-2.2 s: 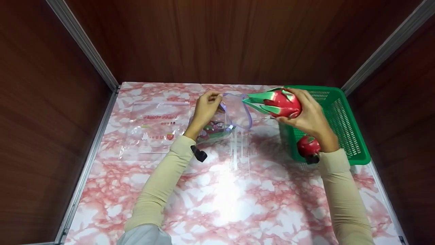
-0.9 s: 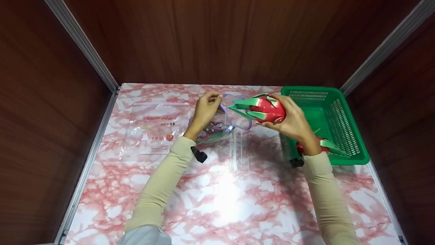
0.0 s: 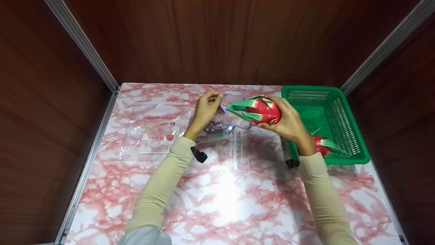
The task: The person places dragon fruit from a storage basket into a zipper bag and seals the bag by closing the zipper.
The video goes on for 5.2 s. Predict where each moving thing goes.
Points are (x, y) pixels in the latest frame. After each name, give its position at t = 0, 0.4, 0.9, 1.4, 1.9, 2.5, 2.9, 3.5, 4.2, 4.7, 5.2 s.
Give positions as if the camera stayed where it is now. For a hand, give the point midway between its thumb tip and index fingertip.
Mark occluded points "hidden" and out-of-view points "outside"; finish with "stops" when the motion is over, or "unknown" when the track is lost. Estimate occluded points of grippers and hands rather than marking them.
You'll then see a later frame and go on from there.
red dragon fruit: (261, 111) (256, 112) (251, 112) (248, 113) (246, 113) (244, 112) (245, 111) (244, 110) (238, 112) (235, 114) (234, 116)
right hand: (266, 109) (261, 110) (257, 111) (253, 112) (250, 111) (249, 111) (250, 108) (249, 108) (241, 109) (237, 112) (236, 114)

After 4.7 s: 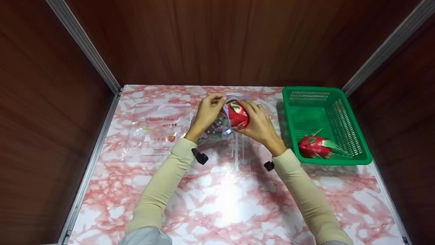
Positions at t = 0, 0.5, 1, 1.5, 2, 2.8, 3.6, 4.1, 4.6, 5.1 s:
right hand: (238, 113) (237, 115) (236, 116) (236, 113) (234, 112) (234, 107) (233, 105) (235, 108) (236, 108) (255, 97)

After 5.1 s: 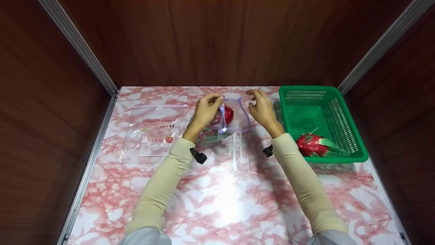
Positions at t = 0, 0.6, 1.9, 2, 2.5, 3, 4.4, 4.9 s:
red dragon fruit: (226, 115) (225, 119) (224, 116) (224, 115) (230, 113) (234, 113) (239, 119) (238, 118)
clear bag with purple zipper: (223, 120) (224, 121) (220, 117) (220, 116) (226, 114) (230, 114) stops
left hand: (227, 95) (226, 96) (215, 92) (214, 92) (209, 100) (214, 112) (204, 92) (202, 94)
right hand: (252, 97) (244, 106) (250, 99) (250, 98) (256, 93) (261, 91) (270, 91) (269, 89)

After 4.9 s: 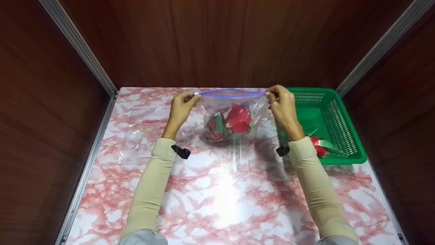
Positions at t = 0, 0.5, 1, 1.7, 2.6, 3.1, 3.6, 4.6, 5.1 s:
red dragon fruit: (239, 119) (238, 120) (238, 126) (238, 128) (236, 130) (235, 131) (235, 133) (235, 129) (235, 128)
left hand: (203, 95) (205, 93) (210, 94) (211, 95) (212, 94) (211, 95) (210, 97) (212, 91) (209, 90)
right hand: (269, 90) (271, 88) (247, 83) (217, 86) (210, 91) (213, 90) (212, 94) (215, 90) (221, 92)

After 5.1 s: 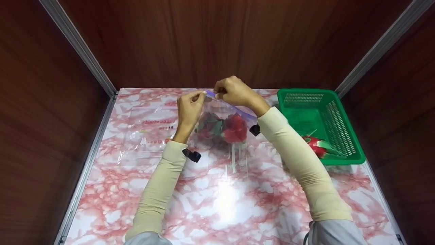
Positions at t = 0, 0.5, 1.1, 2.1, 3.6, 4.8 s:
left hand: (209, 90) (209, 90) (213, 92) (205, 93) (198, 95) (193, 95)
right hand: (221, 93) (224, 92) (226, 92) (221, 94) (225, 98) (235, 98)

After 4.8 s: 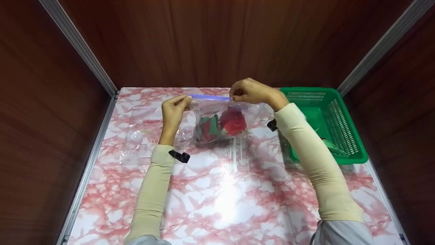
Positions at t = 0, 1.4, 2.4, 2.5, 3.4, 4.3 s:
left hand: (194, 94) (189, 95) (186, 95) (186, 94) (185, 94) (189, 106)
right hand: (236, 97) (244, 97) (250, 98) (251, 97) (258, 96) (258, 97)

